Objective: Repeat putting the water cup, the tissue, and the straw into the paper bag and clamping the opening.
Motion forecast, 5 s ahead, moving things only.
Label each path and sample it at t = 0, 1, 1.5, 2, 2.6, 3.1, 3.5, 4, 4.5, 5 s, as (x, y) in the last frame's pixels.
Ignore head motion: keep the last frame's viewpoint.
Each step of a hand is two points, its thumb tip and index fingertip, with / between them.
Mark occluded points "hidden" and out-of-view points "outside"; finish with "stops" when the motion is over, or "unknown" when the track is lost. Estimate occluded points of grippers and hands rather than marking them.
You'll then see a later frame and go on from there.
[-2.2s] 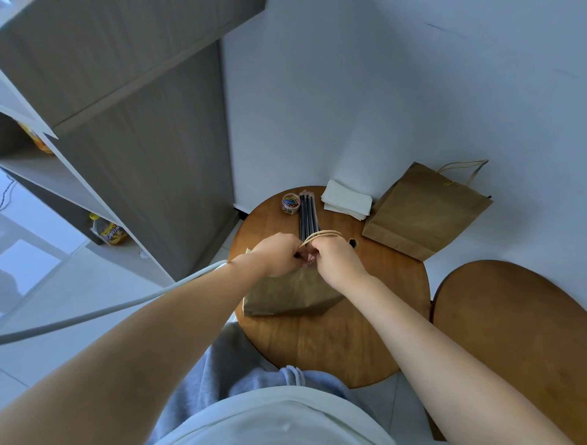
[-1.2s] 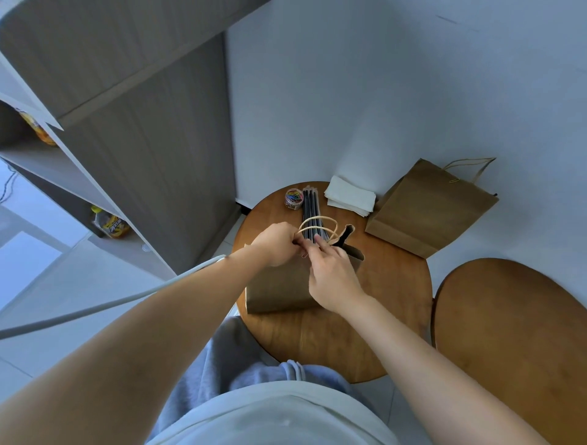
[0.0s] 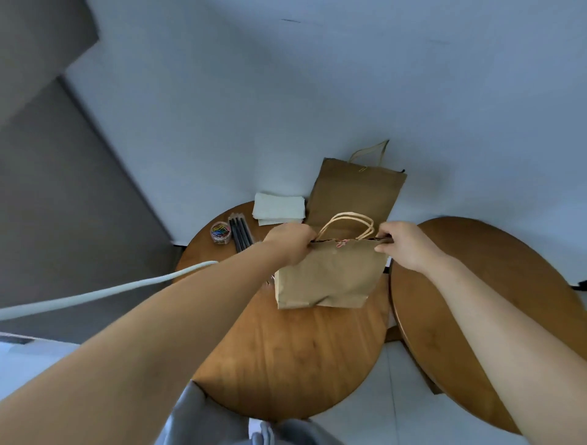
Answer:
brown paper bag: (331, 272) (349, 247) (353, 240) stops
pink paper clip: (341, 243) (363, 217) (372, 217) (372, 217) hidden hidden hidden hidden hidden hidden
left hand: (306, 242)/(308, 247) (332, 208)/(334, 212) (321, 224)/(324, 196) (203, 272)/(209, 263) outside outside outside outside unknown
right hand: (377, 246)/(380, 246) (393, 219)/(396, 213) (380, 239)/(378, 234) (224, 266)/(228, 264) outside outside outside outside outside outside

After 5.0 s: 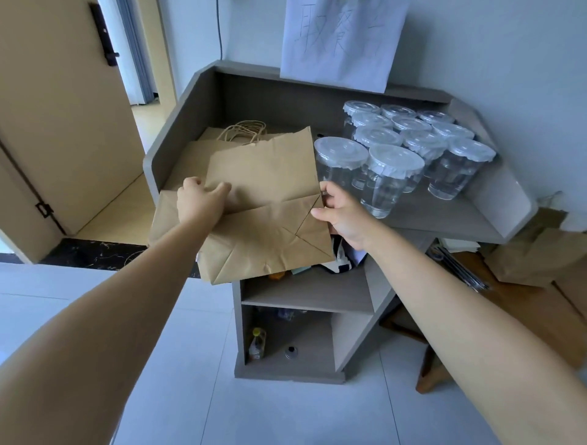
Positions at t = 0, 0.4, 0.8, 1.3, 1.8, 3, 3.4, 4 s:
brown paper bag: (266, 204) (257, 192) (254, 159) (279, 192) (303, 256) outside (580, 288) (545, 276)
brown paper bag: (183, 193) (190, 180) (190, 158) (217, 151) (242, 164) stops
left hand: (224, 181)/(196, 176) (169, 201)/(147, 209) (173, 194)/(176, 199) (207, 166)/(206, 172) (237, 191)/(199, 199) outside outside outside
right hand: (311, 212)/(306, 197) (306, 206)/(302, 193) (293, 168)/(293, 150) (326, 202)/(321, 186) (360, 264)/(351, 252) outside outside outside

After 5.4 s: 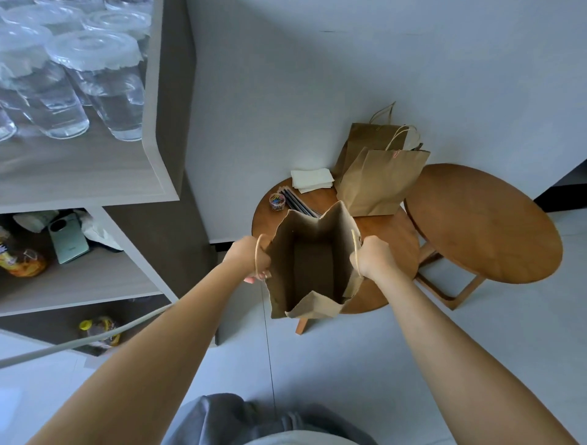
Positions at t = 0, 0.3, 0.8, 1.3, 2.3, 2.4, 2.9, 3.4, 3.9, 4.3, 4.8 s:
brown paper bag: (312, 261) (314, 263) (317, 254) (312, 273) (312, 273) (312, 273) (312, 273) (312, 273) (318, 252) (307, 243) (316, 256)
lidded plastic water cup: hidden hidden hidden hidden outside outside outside (325, 289) (399, 204) (378, 164) (355, 153)
left hand: (263, 269)/(265, 271) (281, 235)/(278, 242) (298, 216)/(294, 230) (274, 202)/(274, 217) outside outside (56, 196)/outside (352, 303)/(319, 246) (324, 243)/(327, 243) (336, 237)/(312, 235) (352, 254)/(316, 227)
right hand: (356, 251)/(359, 251) (357, 251)/(358, 252) (345, 226)/(347, 237) (294, 193)/(288, 187) outside outside outside (304, 279)/(307, 190) (373, 218)/(384, 163) (358, 189)/(368, 139) (337, 181)/(338, 135)

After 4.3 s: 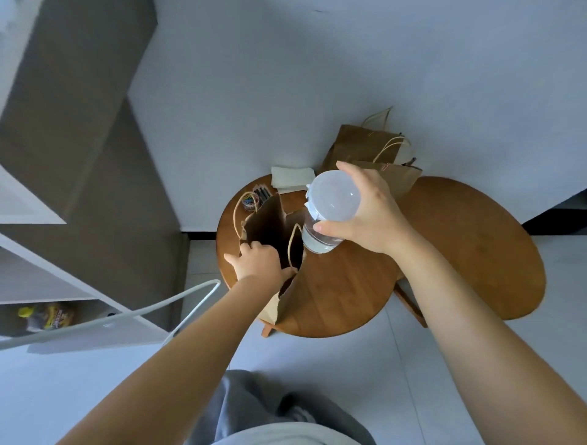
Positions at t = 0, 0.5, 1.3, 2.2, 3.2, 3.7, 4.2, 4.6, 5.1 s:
brown paper bag: (275, 252) (283, 267) (287, 271) (284, 279) (289, 275) stops
lidded plastic water cup: (328, 211) (299, 193) (289, 256) (290, 269) hidden hidden hidden hidden hidden
white tissue: (293, 177) (293, 177) (293, 177) (293, 177) (293, 177) (293, 177) (293, 176) (290, 171) (249, 187)
left hand: (293, 264)/(269, 256) (308, 289)/(276, 247) (295, 284)/(270, 231) (283, 265)/(258, 224) (258, 177)/(260, 183) (259, 181)/(260, 187) (260, 183)/(261, 185) (260, 187)/(263, 187) (251, 181)/(249, 179)
right hand: (315, 224)/(337, 160) (293, 207)/(305, 147) (303, 272)/(274, 229) (280, 250)/(275, 242) (281, 175)/(283, 178) (281, 180)/(284, 182) (279, 183)/(280, 183) (280, 170)/(283, 175) (275, 178)/(273, 181)

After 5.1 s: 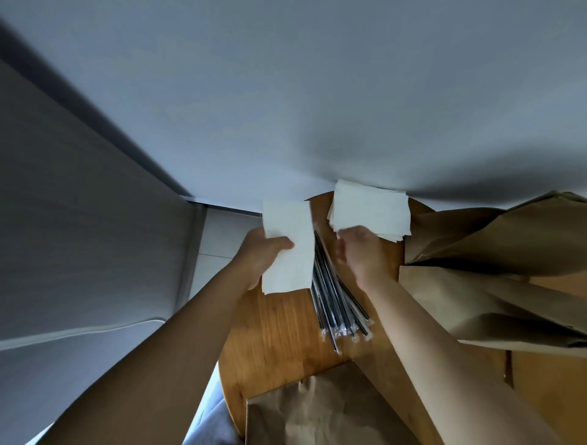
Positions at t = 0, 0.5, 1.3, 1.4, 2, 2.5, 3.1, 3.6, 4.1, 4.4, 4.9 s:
brown paper bag: (323, 409) (323, 409) (323, 409) (323, 409) (336, 406) (323, 378) (321, 387) (329, 401) (327, 403) (336, 411) (338, 424)
white tissue: (289, 246) (270, 270) (400, 397) outside outside outside hidden hidden hidden hidden hidden
wrapped black straw: hidden (315, 290) (435, 405) outside outside outside hidden hidden hidden hidden hidden
left hand: (294, 241)/(291, 232) (273, 264)/(266, 252) (423, 435)/outside outside outside outside outside outside outside outside outside
right hand: (341, 231)/(334, 238) (318, 282)/(314, 282) (424, 413)/(456, 349) outside/(479, 383) unknown

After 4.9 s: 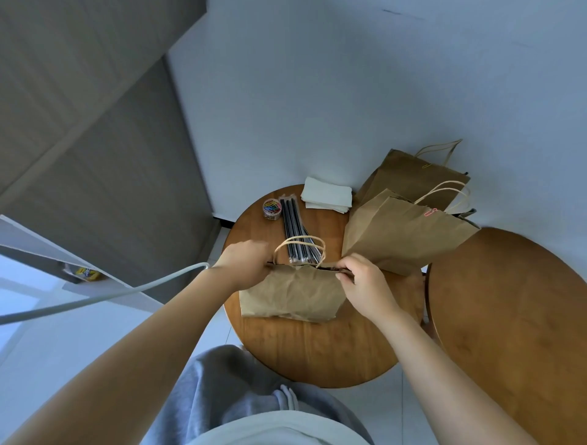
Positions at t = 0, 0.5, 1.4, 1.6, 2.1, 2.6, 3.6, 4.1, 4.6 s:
brown paper bag: (292, 290) (285, 290) (276, 288) (274, 287) (275, 284) (281, 283) (306, 303) stops
left hand: (268, 261)/(265, 262) (320, 279)/(343, 254) (323, 265)/(329, 272) (321, 264)/(326, 270) (324, 268)/(329, 273) (325, 260)/(326, 269) (276, 201)/(276, 206) (252, 198)/(250, 203) (255, 205)/(256, 207)
right hand: (340, 275)/(336, 271) (337, 274)/(340, 268) (321, 315)/(327, 326) (321, 316)/(332, 324) (320, 305)/(329, 291) (328, 292)/(333, 288) (293, 202)/(289, 203) (274, 197)/(274, 202) (274, 204)/(270, 203)

